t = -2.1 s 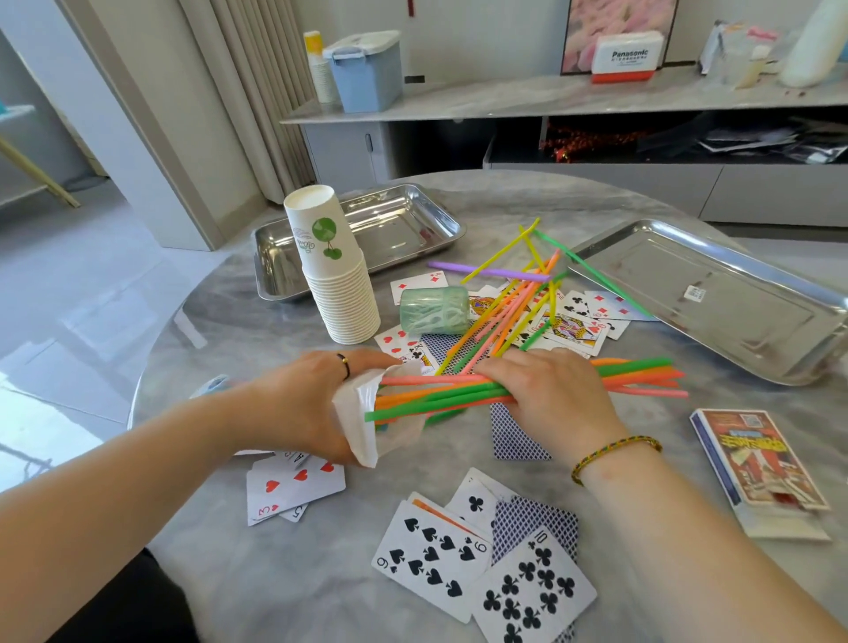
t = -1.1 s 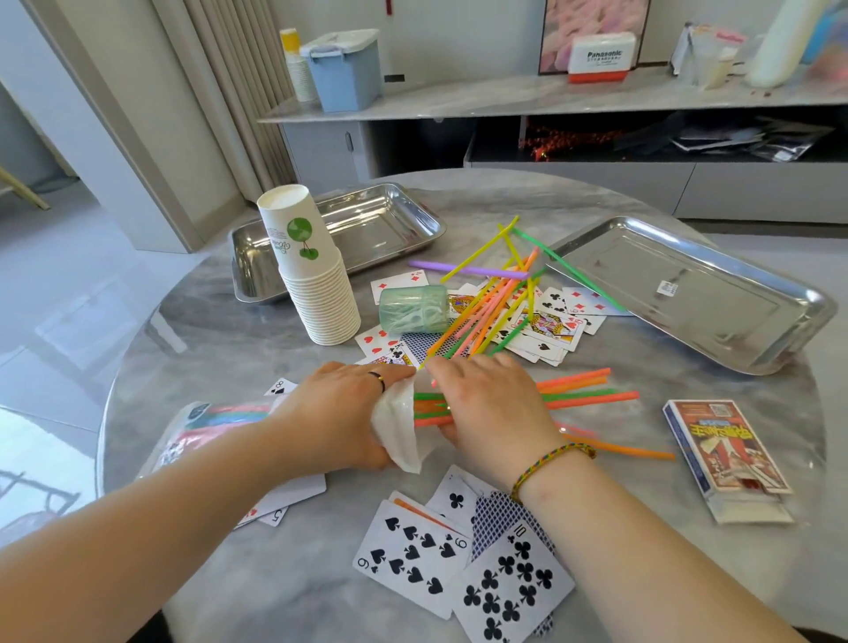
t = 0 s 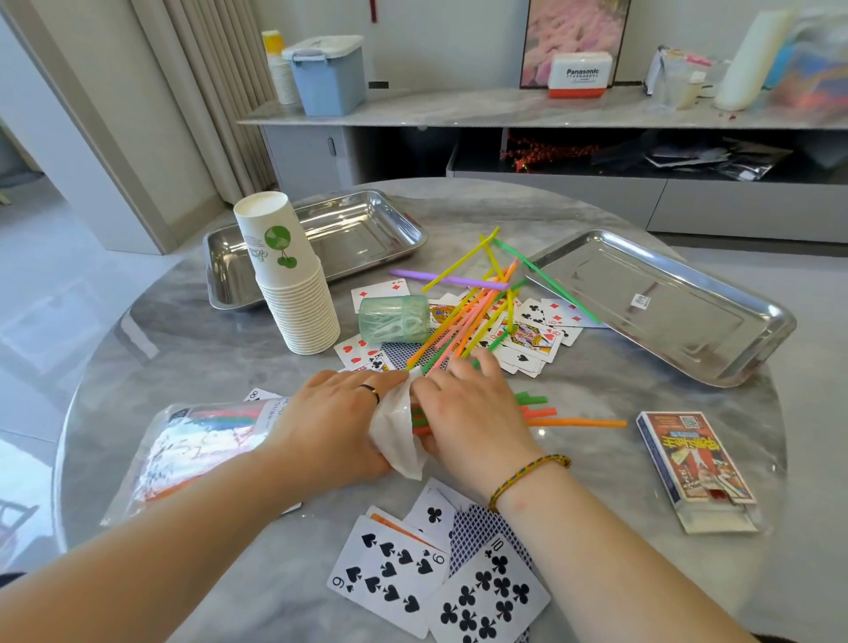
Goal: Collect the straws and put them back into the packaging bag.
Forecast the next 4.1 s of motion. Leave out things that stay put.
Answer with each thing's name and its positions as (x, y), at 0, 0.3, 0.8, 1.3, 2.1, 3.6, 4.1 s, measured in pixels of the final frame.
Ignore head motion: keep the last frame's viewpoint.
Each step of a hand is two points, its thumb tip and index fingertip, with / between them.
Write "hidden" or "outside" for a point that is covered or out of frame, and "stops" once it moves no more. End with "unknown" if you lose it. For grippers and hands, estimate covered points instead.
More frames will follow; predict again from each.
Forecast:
plastic straw packaging bag: (225, 437) (223, 429) (225, 430) (226, 429) (237, 435) (241, 422) (216, 421)
bunch of orange, green and pink straws: (421, 418) (433, 391) (436, 389) (427, 382) (434, 394) hidden hidden
left hand: (424, 453)/(429, 349) (422, 434)/(416, 330) (409, 450)/(408, 357) (419, 429)/(417, 326) (421, 443)/(433, 337) (419, 431)/(417, 322) (409, 416)/(401, 310)
right hand: (433, 431)/(430, 419) (458, 368)/(454, 334) (482, 334)/(476, 369) (514, 351)/(510, 378) (446, 395)/(442, 378) (410, 382)/(383, 354) (403, 412)/(362, 369)

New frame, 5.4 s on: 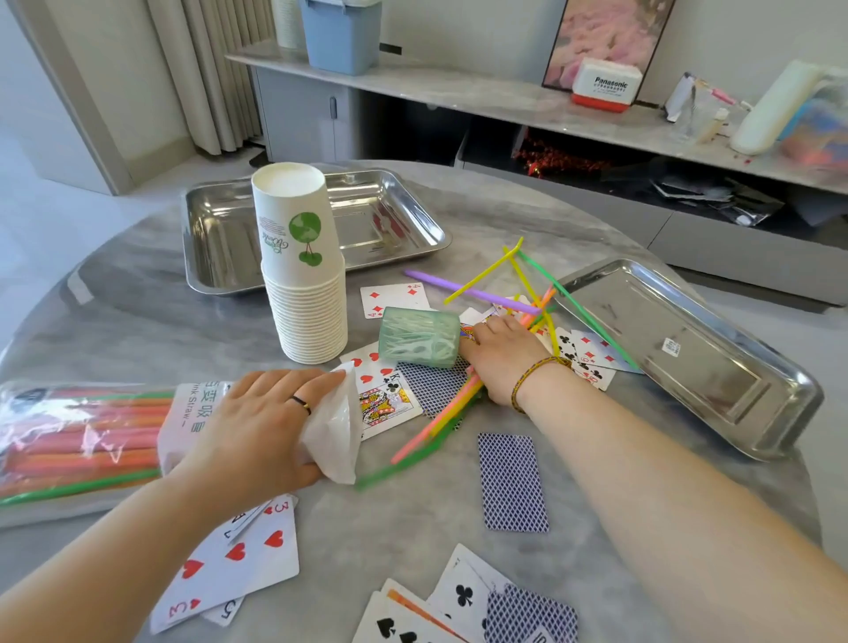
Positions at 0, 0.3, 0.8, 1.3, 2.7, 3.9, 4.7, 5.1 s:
plastic straw packaging bag: (159, 435) (157, 433) (135, 454) (164, 466) stops
bunch of yellow, pink, orange and green straws: (474, 382) (478, 378) (603, 262) (730, 364) (633, 395) (572, 426) (597, 426) (546, 413)
left hand: (318, 532)/(324, 409) (315, 526)/(322, 402) (368, 464)/(351, 340) (658, 538)/(611, 409) (602, 467)/(601, 469) (542, 481)/(523, 507) (565, 490)/(534, 510) (529, 504)/(509, 515)
right hand: (472, 356)/(456, 330) (476, 360)/(465, 348) (556, 254)/(546, 271) (618, 340)/(638, 362) (545, 366)/(569, 357) (720, 272)/(629, 286) (546, 329)/(597, 410) (472, 378)/(523, 447)

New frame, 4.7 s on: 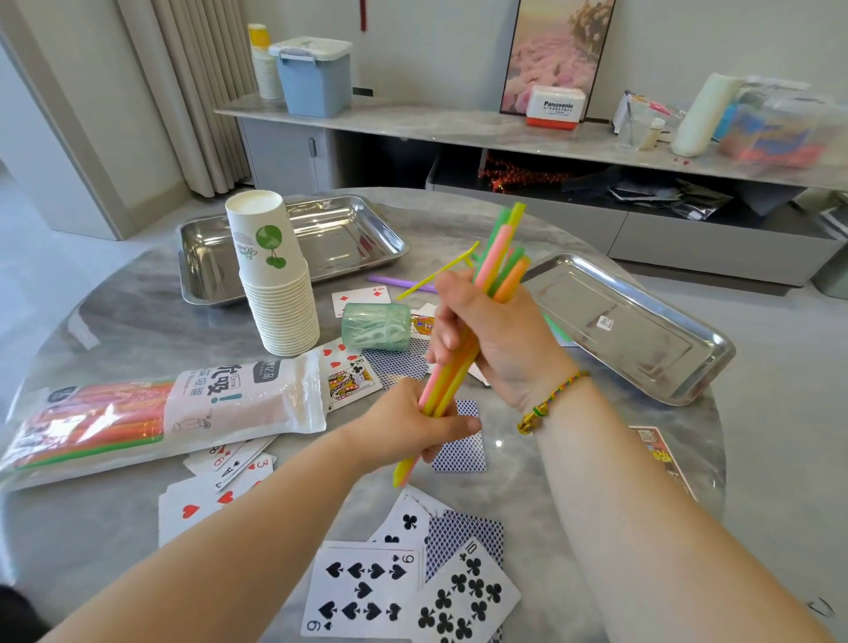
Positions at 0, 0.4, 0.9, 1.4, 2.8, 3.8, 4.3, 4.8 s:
plastic straw packaging bag: (167, 414) (167, 414) (167, 414) (167, 414) (322, 406) (390, 417) (380, 413) (348, 411)
bunch of yellow, pink, orange and green straws: (460, 345) (443, 351) (499, 360) (532, 346) (583, 314) (565, 322) (574, 331) (567, 328)
left hand: (478, 420)/(447, 431) (459, 442)/(440, 449) (454, 446)/(422, 455) (402, 462)/(400, 430) (370, 459)/(407, 324) (436, 479)/(438, 327) (420, 476)/(426, 327) (404, 465)/(427, 335)
right hand: (417, 280)/(445, 325) (387, 330)/(417, 369) (465, 317)/(464, 351) (488, 319)/(483, 361) (563, 253)/(551, 305) (480, 281)/(448, 323) (512, 292)/(474, 313) (494, 289)/(464, 325)

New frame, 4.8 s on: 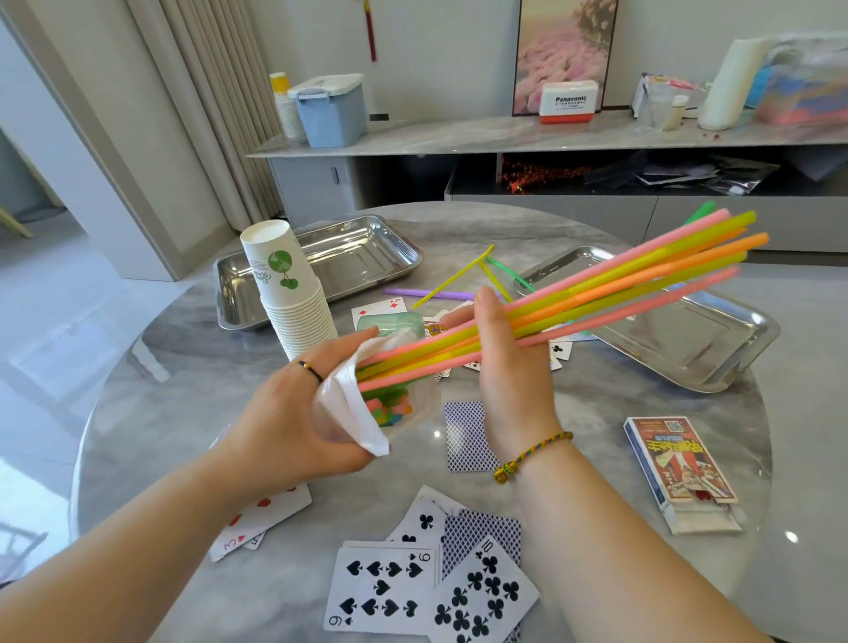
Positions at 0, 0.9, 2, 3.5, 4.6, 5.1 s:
plastic straw packaging bag: (331, 408) (296, 421) (325, 409) (238, 460) (238, 458) (228, 457)
bunch of yellow, pink, orange and green straws: (543, 316) (570, 307) (478, 336) (428, 383) (414, 400) (389, 396)
left hand: (390, 457)/(404, 334) (351, 474)/(355, 334) (375, 449)/(364, 325) (389, 432)/(384, 365) (392, 434)/(384, 358) (384, 428)/(369, 356)
right hand: (468, 285)/(444, 322) (516, 287)/(509, 313) (423, 304)/(419, 310) (415, 345)/(419, 367) (410, 356)/(420, 370) (398, 380)/(402, 369)

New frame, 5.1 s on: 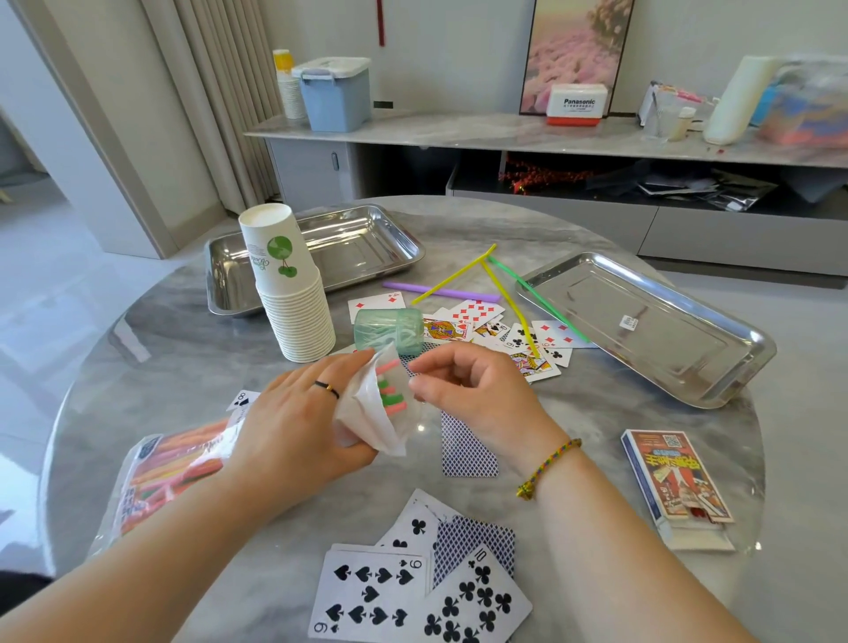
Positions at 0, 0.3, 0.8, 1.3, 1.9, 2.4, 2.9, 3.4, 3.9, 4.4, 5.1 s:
plastic straw packaging bag: (215, 451) (224, 451) (211, 448) (209, 451) (196, 434) (231, 442) stops
green straw: (538, 298) (538, 298) (538, 298) (538, 298) (538, 298) (519, 287) (493, 299) (499, 314) (537, 289) (426, 278) (430, 194)
yellow straw: (513, 308) (513, 308) (513, 308) (513, 308) (513, 308) (513, 308) (495, 296) (497, 318) (531, 292) (423, 284) (433, 213)
yellow straw: (453, 276) (453, 276) (453, 276) (453, 276) (453, 276) (453, 276) (453, 276) (453, 276) (453, 276) (449, 299) (478, 333)
thick purple straw: (443, 292) (443, 292) (443, 292) (443, 292) (443, 292) (443, 292) (443, 292) (443, 292) (443, 292) (426, 300) (467, 218)
left hand: (384, 431)/(370, 354) (391, 442)/(383, 354) (378, 433)/(366, 349) (371, 427)/(358, 349) (343, 379)/(360, 329) (370, 357)/(381, 351) (370, 349)/(376, 396) (375, 350)/(378, 391) (355, 373)/(383, 347) (368, 349)/(375, 398) (361, 376)/(384, 353)
right hand: (401, 381)/(408, 371) (378, 402)/(369, 394) (364, 392)/(344, 384) (365, 412)/(333, 405) (514, 333)/(526, 319) (549, 310)/(548, 301) (506, 313)/(513, 318) (506, 340)/(521, 344) (546, 307)/(545, 320) (443, 302)/(439, 293) (454, 234)/(452, 244)

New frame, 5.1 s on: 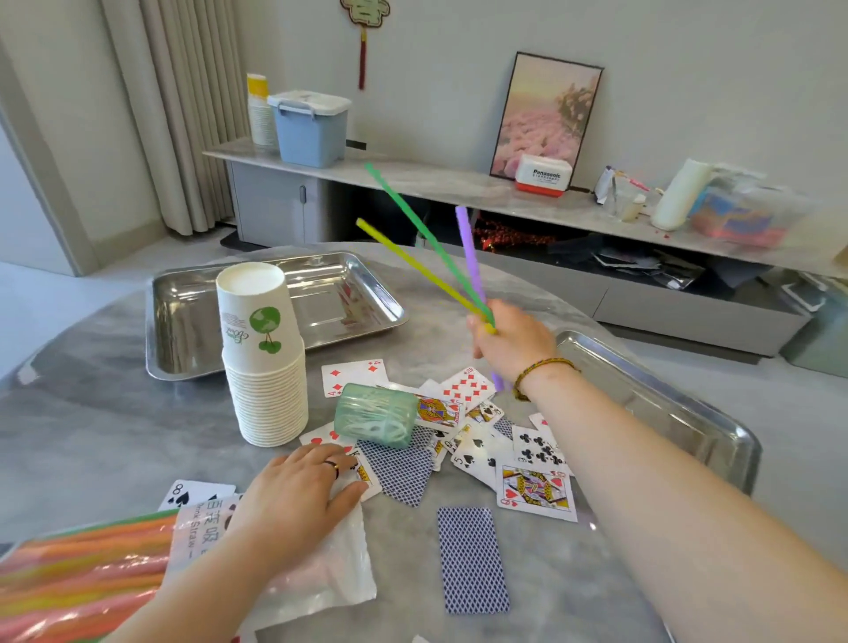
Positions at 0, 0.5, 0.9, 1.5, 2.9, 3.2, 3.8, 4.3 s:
plastic straw packaging bag: (166, 563) (166, 563) (166, 563) (166, 563) (166, 563) (166, 563) (136, 542) (145, 520)
green straw: (457, 276) (665, 346) (687, 367) (629, 393) (617, 461) (601, 467) (627, 486) (628, 486)
yellow straw: (450, 292) (621, 386) (644, 401) (592, 450) (628, 441) (608, 441) (620, 479) (624, 478)
yellow straw: (493, 431) (587, 538) (611, 516) (576, 543) (626, 474) (610, 470) (631, 484) (635, 491)
thick purple straw: (478, 294) (624, 397) (641, 427) (572, 456) (585, 483) (565, 475) (600, 474) (587, 472)
left hand: (361, 490)/(372, 439) (493, 515)/(469, 427) (576, 540)/(578, 570) (575, 581)/(580, 591) (534, 574)/(535, 588) (521, 559)/(511, 581) (367, 626)/(373, 452) (360, 555)/(378, 430)
right hand: (468, 314)/(462, 322) (556, 422)/(575, 451) (579, 434)/(594, 485) (526, 448)/(565, 494) (569, 420)/(578, 464) (512, 467)/(535, 513) (549, 449)/(541, 495) (556, 438)/(551, 471)

